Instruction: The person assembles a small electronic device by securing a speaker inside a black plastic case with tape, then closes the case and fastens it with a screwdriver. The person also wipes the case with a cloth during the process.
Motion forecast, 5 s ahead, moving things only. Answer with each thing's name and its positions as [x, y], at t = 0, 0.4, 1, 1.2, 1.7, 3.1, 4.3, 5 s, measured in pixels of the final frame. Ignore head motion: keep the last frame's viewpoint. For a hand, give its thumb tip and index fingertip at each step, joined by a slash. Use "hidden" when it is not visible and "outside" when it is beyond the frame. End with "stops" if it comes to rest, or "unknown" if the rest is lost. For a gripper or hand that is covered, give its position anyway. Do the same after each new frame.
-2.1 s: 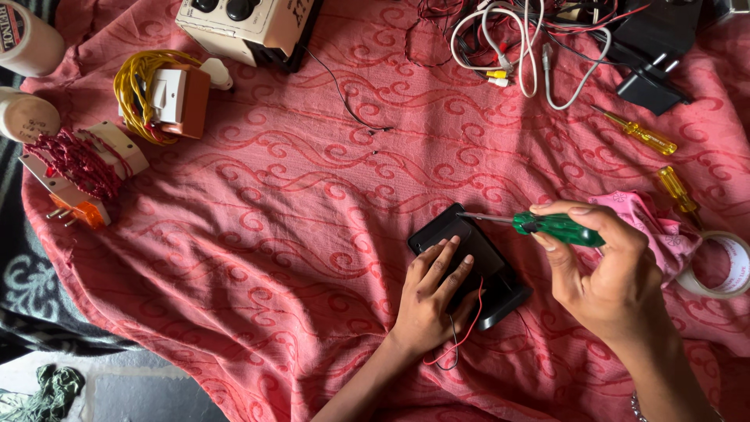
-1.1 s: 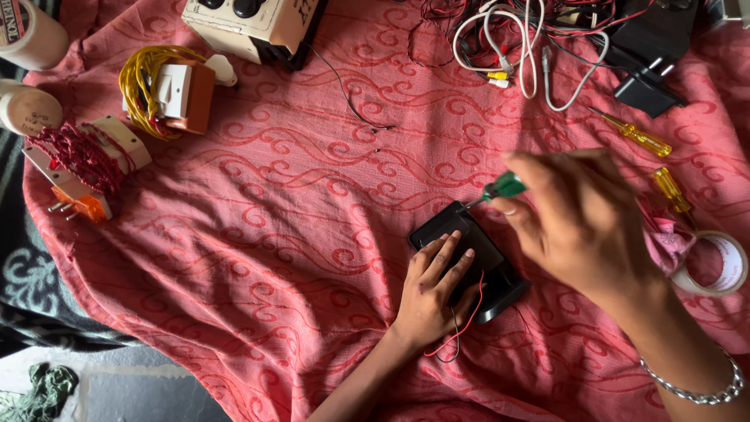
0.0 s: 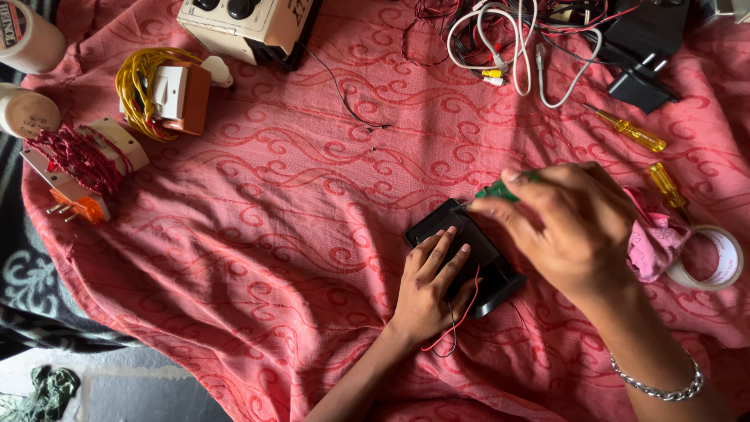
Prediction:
green-handled screwdriver: [493, 193] [497, 198] [497, 191] [499, 180] [490, 194] [627, 336] [562, 264] [573, 238]
black plastic case with wires: [468, 259] [467, 262] [469, 257] [468, 258] [469, 258] [506, 293] [493, 262] [489, 246]
left hand: [472, 282]/[466, 246] [473, 282]/[466, 245] [473, 280]/[466, 243] [474, 281]/[468, 244] [475, 281]/[469, 243] [473, 306]/[489, 259] [468, 236]/[507, 181] [452, 222]/[498, 172]
right hand: [483, 202]/[511, 178] [492, 188]/[520, 170] [476, 181]/[513, 185] [487, 171]/[530, 169] [490, 199]/[486, 176] [647, 376]/[645, 326] [609, 311]/[571, 255] [569, 258]/[569, 233]

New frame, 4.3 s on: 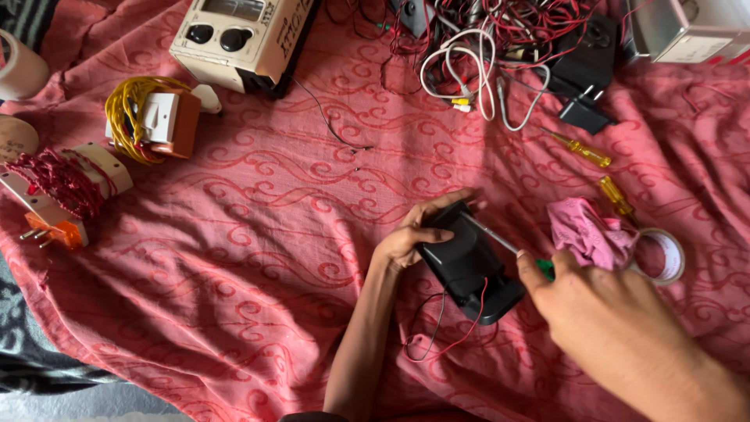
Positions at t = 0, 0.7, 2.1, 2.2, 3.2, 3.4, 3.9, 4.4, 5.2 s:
green-handled screwdriver: [527, 259] [534, 236] [505, 183] [515, 185] [495, 222] [475, 253] [463, 283] [461, 280] [445, 268]
black plastic case with wires: [468, 263] [464, 249] [475, 248] [478, 247] [468, 246] [454, 255] stops
left hand: [443, 240]/[474, 192] [428, 230]/[466, 185] [455, 224]/[464, 197] [455, 223]/[463, 196] [453, 260]/[427, 228] [448, 315]/[397, 251] [455, 321]/[396, 257] stops
right hand: [570, 296]/[534, 250] [532, 252]/[530, 233] [525, 175]/[514, 180] [538, 183]/[524, 188] [498, 238]/[513, 200] [471, 257]/[478, 232] [474, 292]/[502, 268] [463, 282]/[495, 265] [429, 273]/[455, 245]

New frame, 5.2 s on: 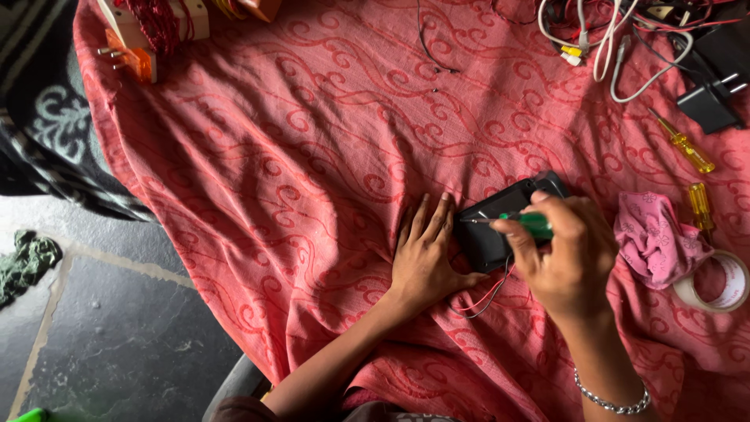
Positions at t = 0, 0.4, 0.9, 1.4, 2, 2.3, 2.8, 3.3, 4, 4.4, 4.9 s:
green-handled screwdriver: [516, 222] [531, 232] [521, 214] [530, 210] [543, 214] [528, 220] [517, 202] [488, 198] [473, 197] [554, 198] [532, 161]
black plastic case with wires: [510, 220] [510, 220] [510, 220] [510, 220] [510, 220] [510, 220] [510, 220] [510, 220] [506, 218] [525, 204] [525, 194]
red patterned bedsheet: [402, 159] [402, 159] [387, 163] [395, 161] stops
left hand: [481, 283]/[447, 201] [301, 235]/[290, 211] [219, 225]/[216, 219] [319, 201]/[312, 183] [490, 273]/[446, 213] [488, 270]/[449, 204] [490, 273]/[446, 202] [491, 271]/[447, 202] [493, 274]/[449, 199] [491, 253]/[471, 178] [491, 232]/[475, 162]
right hand: [494, 222]/[539, 201] [553, 225]/[565, 212] [509, 217]/[536, 193] [540, 212]/[562, 186] [569, 219]/[617, 212] [547, 231]/[589, 226] [522, 203]/[565, 191] [488, 191]/[508, 178] [482, 187]/[478, 168] [587, 204]/[602, 187] [548, 169]/[565, 138]

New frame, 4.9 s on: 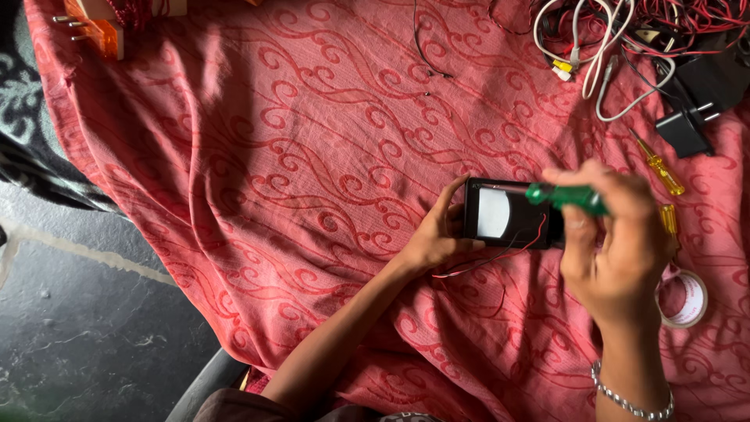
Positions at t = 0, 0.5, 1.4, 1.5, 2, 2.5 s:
green-handled screwdriver: [547, 193] [572, 190] [550, 207] [547, 209] [570, 205] [547, 205]
black plastic case with wires: [520, 215] [524, 218] [524, 223] [524, 224] [537, 224] [527, 225]
left hand: [480, 248]/[469, 174] [474, 247]/[474, 175] [480, 249]/[474, 179] [491, 240]/[474, 177] [532, 242]/[493, 193] [524, 240]/[492, 202]
right hand: [563, 204]/[587, 175] [598, 197]/[635, 176] [560, 215]/[594, 200] [561, 228]/[580, 203] [589, 229]/[590, 197] [561, 232]/[569, 212]

